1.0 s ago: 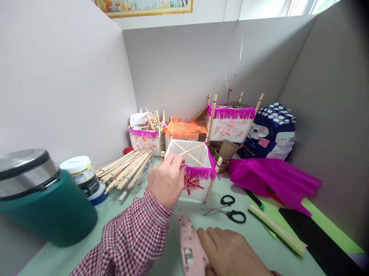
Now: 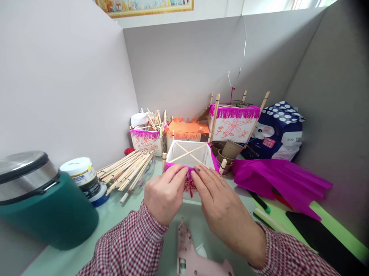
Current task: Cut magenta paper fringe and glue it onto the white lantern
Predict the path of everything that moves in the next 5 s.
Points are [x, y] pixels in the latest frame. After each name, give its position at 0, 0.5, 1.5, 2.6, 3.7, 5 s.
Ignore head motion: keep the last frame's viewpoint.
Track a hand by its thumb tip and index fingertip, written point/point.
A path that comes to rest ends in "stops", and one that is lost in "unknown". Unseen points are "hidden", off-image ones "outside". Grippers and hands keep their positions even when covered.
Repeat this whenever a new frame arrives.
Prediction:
pink hot glue gun: [193, 259] [193, 259] [193, 259] [193, 259] [193, 259] [192, 274]
white paper lantern with red flower drawings: [192, 170] [190, 170] [194, 174] [192, 179] [192, 182] [205, 214]
left hand: [180, 177]/[188, 167] [179, 179]/[187, 165] [181, 178]/[190, 166] [177, 171]/[181, 165] [163, 175]/[169, 160] [167, 226]/[171, 218]
right hand: [208, 195]/[193, 173] [200, 192]/[188, 171] [234, 184]/[231, 168] [211, 202]/[212, 198] [211, 203]/[212, 198] outside

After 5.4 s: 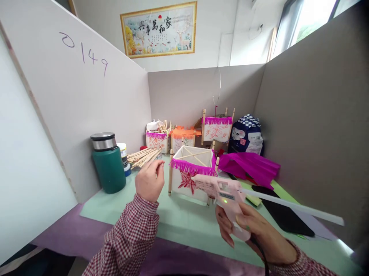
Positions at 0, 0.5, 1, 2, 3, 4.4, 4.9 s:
pink hot glue gun: [229, 198] [217, 167] [210, 165] [208, 163] stops
left hand: [165, 166]/[167, 163] [182, 160]/[185, 160] [181, 160]/[184, 162] stops
right hand: [231, 212]/[224, 217] [215, 165]/[213, 185] [206, 163]/[205, 183] [203, 161]/[201, 177] [201, 159]/[202, 185] [197, 158]/[201, 183] [198, 158]/[201, 185]

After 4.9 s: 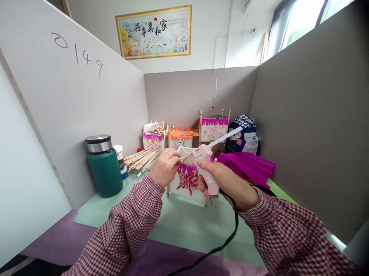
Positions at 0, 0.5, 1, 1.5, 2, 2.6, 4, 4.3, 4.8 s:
pink hot glue gun: [204, 162] [204, 161] [214, 164] [210, 203] [200, 210] [204, 217] stops
left hand: [180, 161]/[182, 165] [181, 162]/[182, 165] [181, 163]/[184, 163] [178, 168]/[184, 165] [181, 166]/[189, 162] [182, 169]/[192, 162] [163, 158]/[169, 149] [169, 152]/[170, 148] [178, 158]/[183, 154]
right hand: [195, 159]/[199, 186] [194, 159]/[197, 183] [206, 162]/[209, 188] [206, 205]/[197, 208] [196, 209]/[206, 228] [208, 192]/[217, 200] [177, 168]/[173, 161] [174, 168]/[171, 157] [218, 160]/[216, 151]

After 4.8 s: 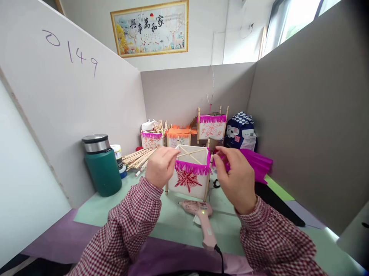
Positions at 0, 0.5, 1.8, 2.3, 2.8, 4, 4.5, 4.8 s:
white paper lantern with red flower drawings: [189, 172] [190, 171] [176, 162] [178, 161] [181, 161] stops
left hand: [176, 156]/[181, 152] [188, 164]/[192, 163] [151, 148]/[151, 142] [159, 163]/[161, 161] [165, 173]/[166, 173] [164, 183]/[164, 180] [162, 181]/[162, 181] [150, 166]/[150, 167]
right hand: [215, 158]/[214, 149] [210, 162]/[209, 157] [205, 146]/[206, 146] [190, 168]/[195, 170] [198, 177]/[200, 179] [198, 184]/[200, 186] stops

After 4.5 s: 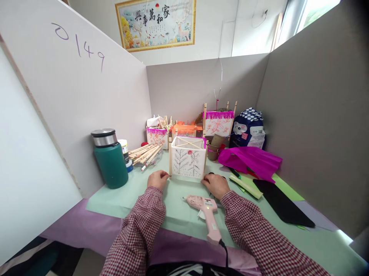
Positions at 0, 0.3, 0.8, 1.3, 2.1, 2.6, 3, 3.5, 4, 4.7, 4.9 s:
pink hot glue gun: [207, 209] [207, 209] [207, 209] [207, 209] [207, 209] [207, 209] [207, 209] [207, 209] [206, 207] [160, 180] [138, 179]
left hand: [167, 176]/[167, 176] [156, 161]/[156, 161] [160, 145]/[162, 147] [167, 158]/[168, 160] [111, 203]/[111, 190] [172, 173]/[170, 174] [173, 175]/[171, 175] [167, 175]/[164, 179] [176, 200]/[174, 206] [157, 200]/[165, 197] [139, 198]/[143, 191]
right hand: [203, 180]/[205, 183] [203, 180]/[205, 183] [203, 180]/[204, 183] [203, 180]/[205, 183] [203, 180]/[205, 182] [204, 180]/[206, 182] [205, 180]/[207, 182] [223, 187]/[223, 190] [205, 227]/[206, 202] [174, 226]/[174, 194] [187, 219]/[183, 197]

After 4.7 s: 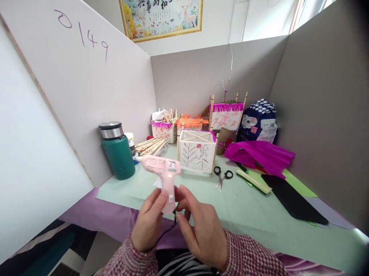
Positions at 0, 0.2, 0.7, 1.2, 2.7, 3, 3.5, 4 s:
pink hot glue gun: [167, 172] [145, 170] [146, 175] stops
folded light green paper strip: [254, 181] [254, 181] [254, 181] [254, 181] [254, 181] [254, 181] [254, 181] [247, 176]
left hand: [164, 191]/[171, 189] [146, 188]/[150, 182] [142, 180]/[140, 179] [145, 176]/[144, 173] [184, 162]/[180, 157] [184, 160]/[180, 154] [183, 159]/[177, 152] [185, 157]/[183, 147]
right hand: [181, 216]/[181, 186] [194, 210]/[190, 188] [199, 204]/[193, 189] [197, 203]/[191, 191] [212, 167]/[213, 169] [211, 164]/[212, 165] [211, 165]/[214, 163] [250, 169]/[251, 169]

